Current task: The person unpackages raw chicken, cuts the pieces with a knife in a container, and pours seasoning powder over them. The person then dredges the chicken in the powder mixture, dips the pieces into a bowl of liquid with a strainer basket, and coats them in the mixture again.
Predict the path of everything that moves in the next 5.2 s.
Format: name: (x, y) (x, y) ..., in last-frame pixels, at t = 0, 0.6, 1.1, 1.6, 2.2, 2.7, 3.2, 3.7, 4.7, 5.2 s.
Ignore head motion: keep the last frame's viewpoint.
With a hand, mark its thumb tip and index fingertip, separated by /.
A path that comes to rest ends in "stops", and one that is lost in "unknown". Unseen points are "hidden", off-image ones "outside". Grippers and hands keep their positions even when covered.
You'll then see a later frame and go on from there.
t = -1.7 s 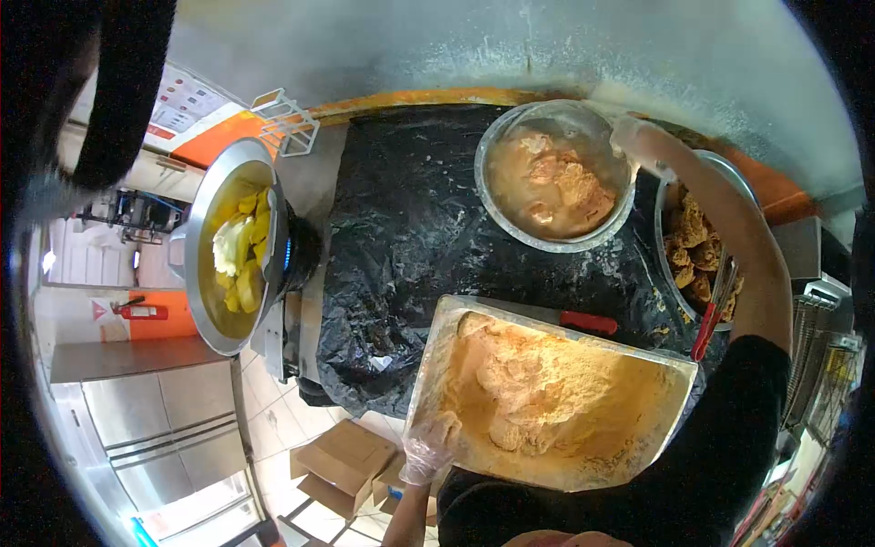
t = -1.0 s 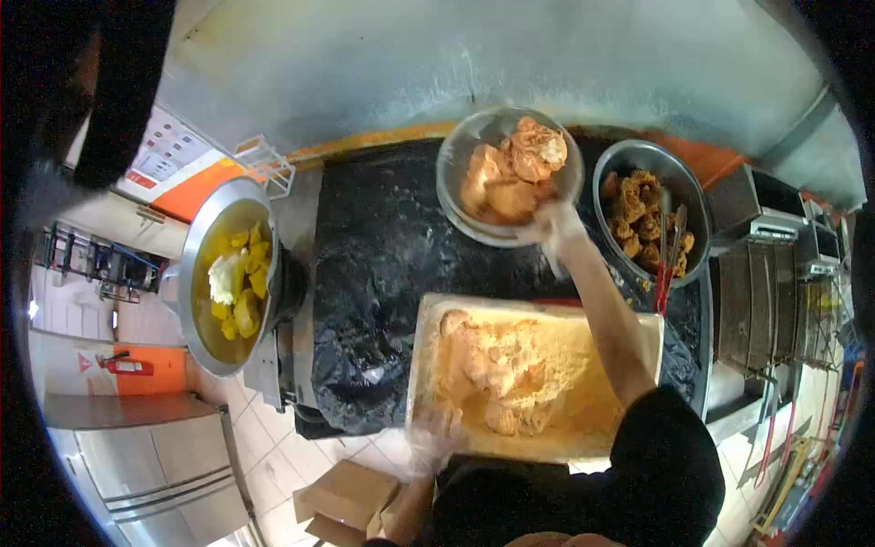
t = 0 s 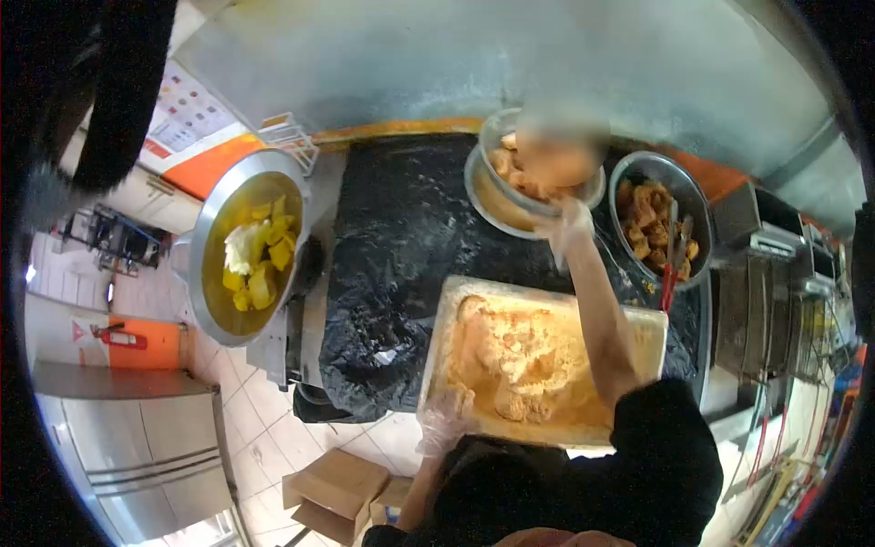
round metal mesh strainer basket: (541, 161) (631, 253) (629, 386) (619, 403) (630, 267) (541, 180) (527, 181) stops
white rectangular breading tub: (543, 364) (539, 367) (523, 379) (527, 382) (543, 367) stops
batch of wet chicken pieces: (544, 164) (633, 249) (622, 392) (594, 393) (588, 364) stops
left hand: (472, 411)/(468, 400) (468, 396)/(462, 394) (464, 402)/(451, 408) (461, 402)/(450, 409) (490, 359)/(481, 360) (482, 377)/(474, 363) (474, 384)/(476, 361) (480, 362)/(474, 348) (516, 206)/(509, 195) (478, 308)/(479, 295)
right hand: (572, 212)/(560, 206) (683, 282)/(680, 286) (661, 362)/(659, 353) (620, 375)/(621, 357) (703, 278)/(703, 265) (587, 193)/(592, 185) (535, 336)/(533, 324) (539, 363)/(545, 371) (545, 200)/(548, 196) (493, 329)/(492, 316)

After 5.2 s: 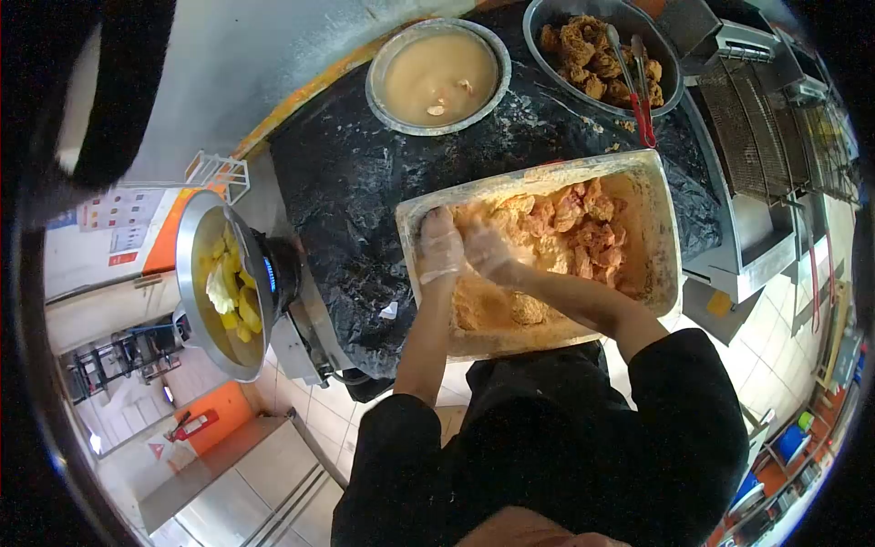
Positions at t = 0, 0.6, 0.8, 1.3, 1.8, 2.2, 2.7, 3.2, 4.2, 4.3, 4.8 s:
left hand: (447, 224)/(443, 211) (489, 256)/(473, 245) (475, 274)/(471, 260) (496, 280)/(488, 267) (504, 260)/(509, 253) (493, 263)/(492, 260) (479, 260)/(479, 268) (482, 249)/(481, 258) (464, 290)/(449, 284) (459, 294)/(446, 286) (474, 312)/(476, 299)
right hand: (472, 238)/(466, 225) (508, 256)/(509, 247) (519, 261)/(513, 247) (531, 271)/(530, 240) (518, 289)/(502, 278) (525, 272)/(507, 239) (550, 270)/(550, 257) (442, 71)/(443, 59) (496, 263)/(500, 259) (511, 266)/(514, 260) (556, 275)/(568, 269)

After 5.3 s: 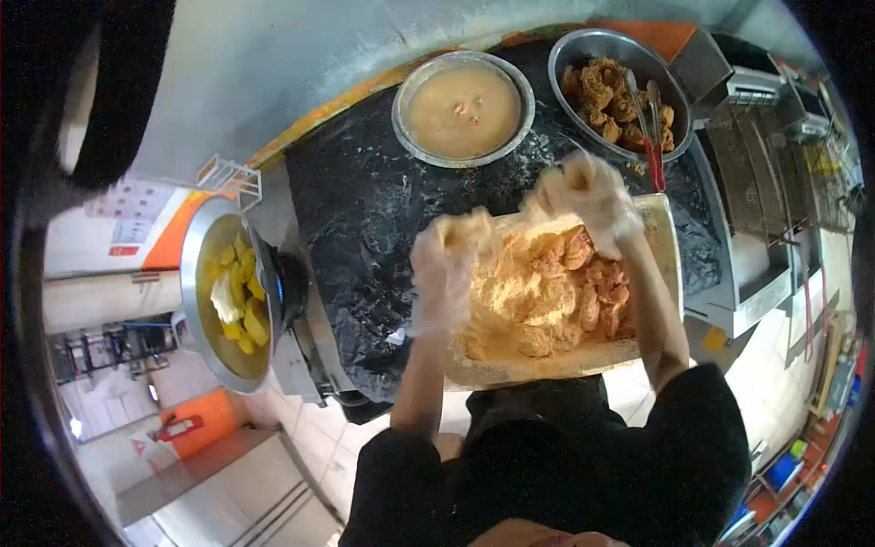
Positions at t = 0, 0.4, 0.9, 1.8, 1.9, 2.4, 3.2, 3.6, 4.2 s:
left hand: (489, 225)/(477, 223) (450, 116)/(436, 121) (524, 331)/(509, 312) (512, 335)/(502, 326) (516, 338)/(509, 328) (517, 328)/(509, 313) (478, 362)/(462, 349) (485, 364)/(473, 359) (478, 357)/(475, 346)
right hand: (555, 182)/(565, 177) (505, 119)/(509, 114) (550, 326)/(550, 321) (561, 286)/(564, 277) (556, 303)/(555, 292) (532, 318)/(520, 289) (532, 313)/(531, 301) (530, 179)/(521, 149) (437, 96)/(433, 88)

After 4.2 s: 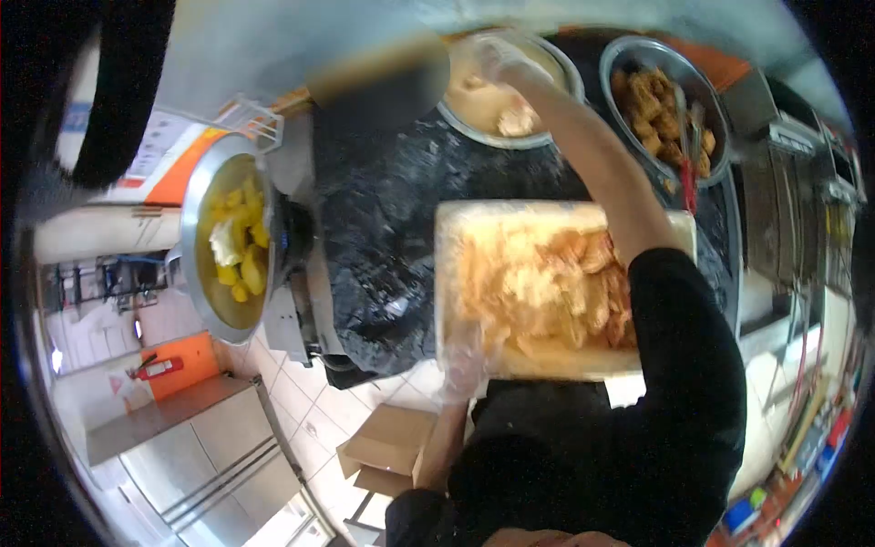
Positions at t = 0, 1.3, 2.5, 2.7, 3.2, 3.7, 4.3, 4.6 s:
white rectangular breading tub: (563, 290) (564, 300) (564, 300) (564, 300) (561, 307) (561, 289) (555, 284) (553, 283)
left hand: (479, 342)/(478, 330) (508, 285)/(517, 277) (519, 281)/(516, 261) (519, 300)/(522, 278) (488, 343)/(479, 320) (482, 344)/(477, 329) stops
right hand: (486, 68)/(483, 60) (551, 311)/(555, 298) (534, 305)/(538, 290) (525, 312)/(541, 293) (597, 215)/(601, 217) (499, 96)/(490, 87) (488, 40)/(486, 37) (510, 36)/(503, 32)

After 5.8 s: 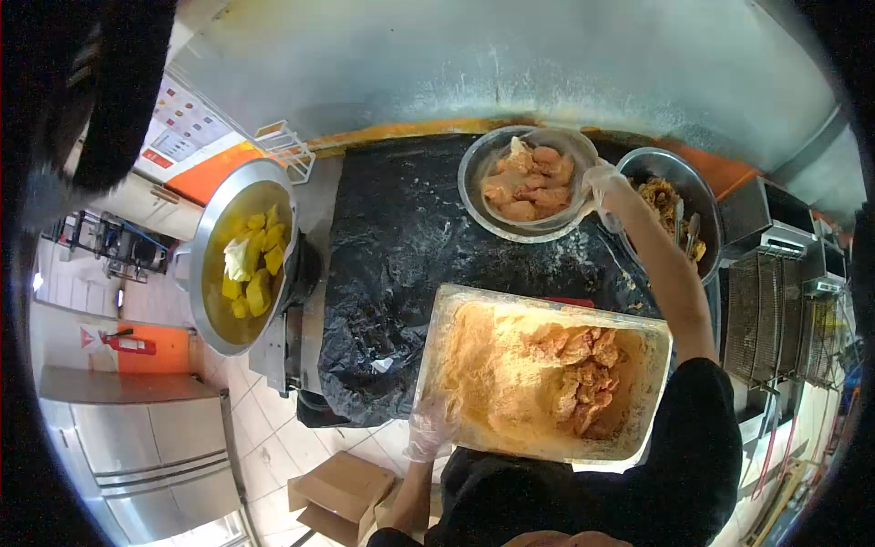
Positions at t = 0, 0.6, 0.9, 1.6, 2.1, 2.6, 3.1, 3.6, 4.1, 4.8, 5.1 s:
round metal mesh strainer basket: (530, 178) (530, 188) (522, 191) (690, 77) (555, 188) (618, 319) (613, 383) (555, 165) (525, 189) stops
white rectangular breading tub: (543, 376) (543, 379) (537, 391) (519, 391) (513, 389) (501, 405) (500, 407) (539, 377) stops
bunch of floured chicken pieces: (526, 182) (528, 183) (523, 184) (547, 178) (564, 174) (644, 289) (560, 378) (560, 378) (560, 378) (576, 389) (575, 380)
left hand: (457, 408)/(449, 397) (449, 406)/(442, 392) (455, 409)/(448, 402) (451, 413)/(448, 403) (452, 411)/(448, 404) (450, 418)/(442, 410) (451, 419)/(432, 412) (479, 398)/(466, 383) (487, 401)/(485, 389) (529, 353)/(531, 362) (544, 378)/(540, 361)
right hand: (597, 197)/(589, 189) (571, 209)/(563, 191) (555, 201)/(550, 183) (686, 209)/(684, 194) (585, 192)/(581, 187) (666, 280)/(661, 257) (629, 308)/(622, 290) (596, 163)/(609, 147) (504, 318)/(511, 322) (536, 330)/(536, 325) (624, 348)/(618, 341)

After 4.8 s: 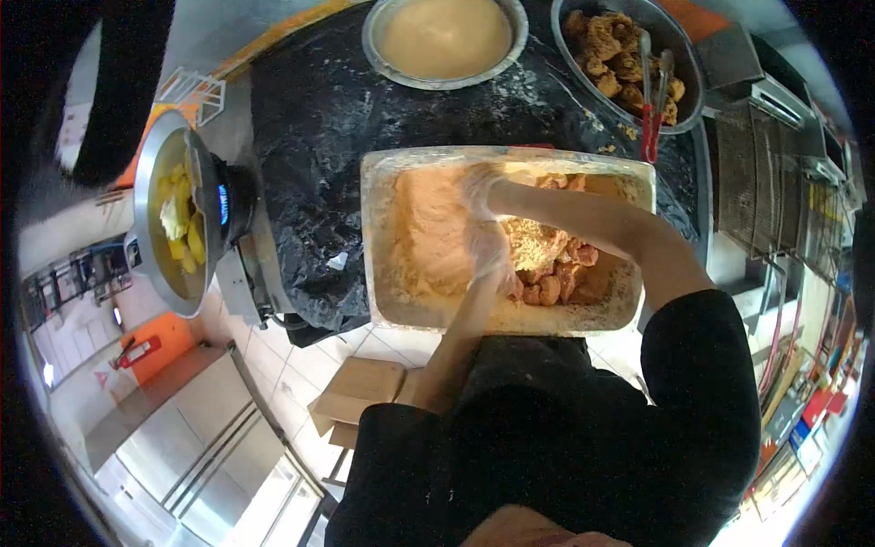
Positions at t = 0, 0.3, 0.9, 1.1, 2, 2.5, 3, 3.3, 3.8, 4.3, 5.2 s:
bunch of floured chicken pieces: (550, 249) (545, 239) (519, 249) (520, 245) (512, 240) (509, 248) (494, 232) (499, 232) (499, 216) (496, 225) (488, 233)
left hand: (484, 213)/(492, 223) (506, 240)/(498, 220) (458, 242)/(465, 209) (461, 244)/(455, 211) (429, 205)/(447, 182) (429, 254)/(443, 240) (428, 267)/(422, 250) (462, 272)/(460, 267) (458, 256)/(453, 230) (470, 237)/(464, 206) (424, 235)/(427, 196)
right hand: (489, 185)/(488, 180) (597, 197)/(588, 189) (583, 207)/(573, 200) (593, 213)/(585, 204) (508, 196)/(501, 189) (533, 203)/(532, 197) (578, 259)/(583, 239) (564, 252)/(557, 252) (559, 243)/(551, 229) (521, 206)/(512, 205) (502, 224)/(493, 199)

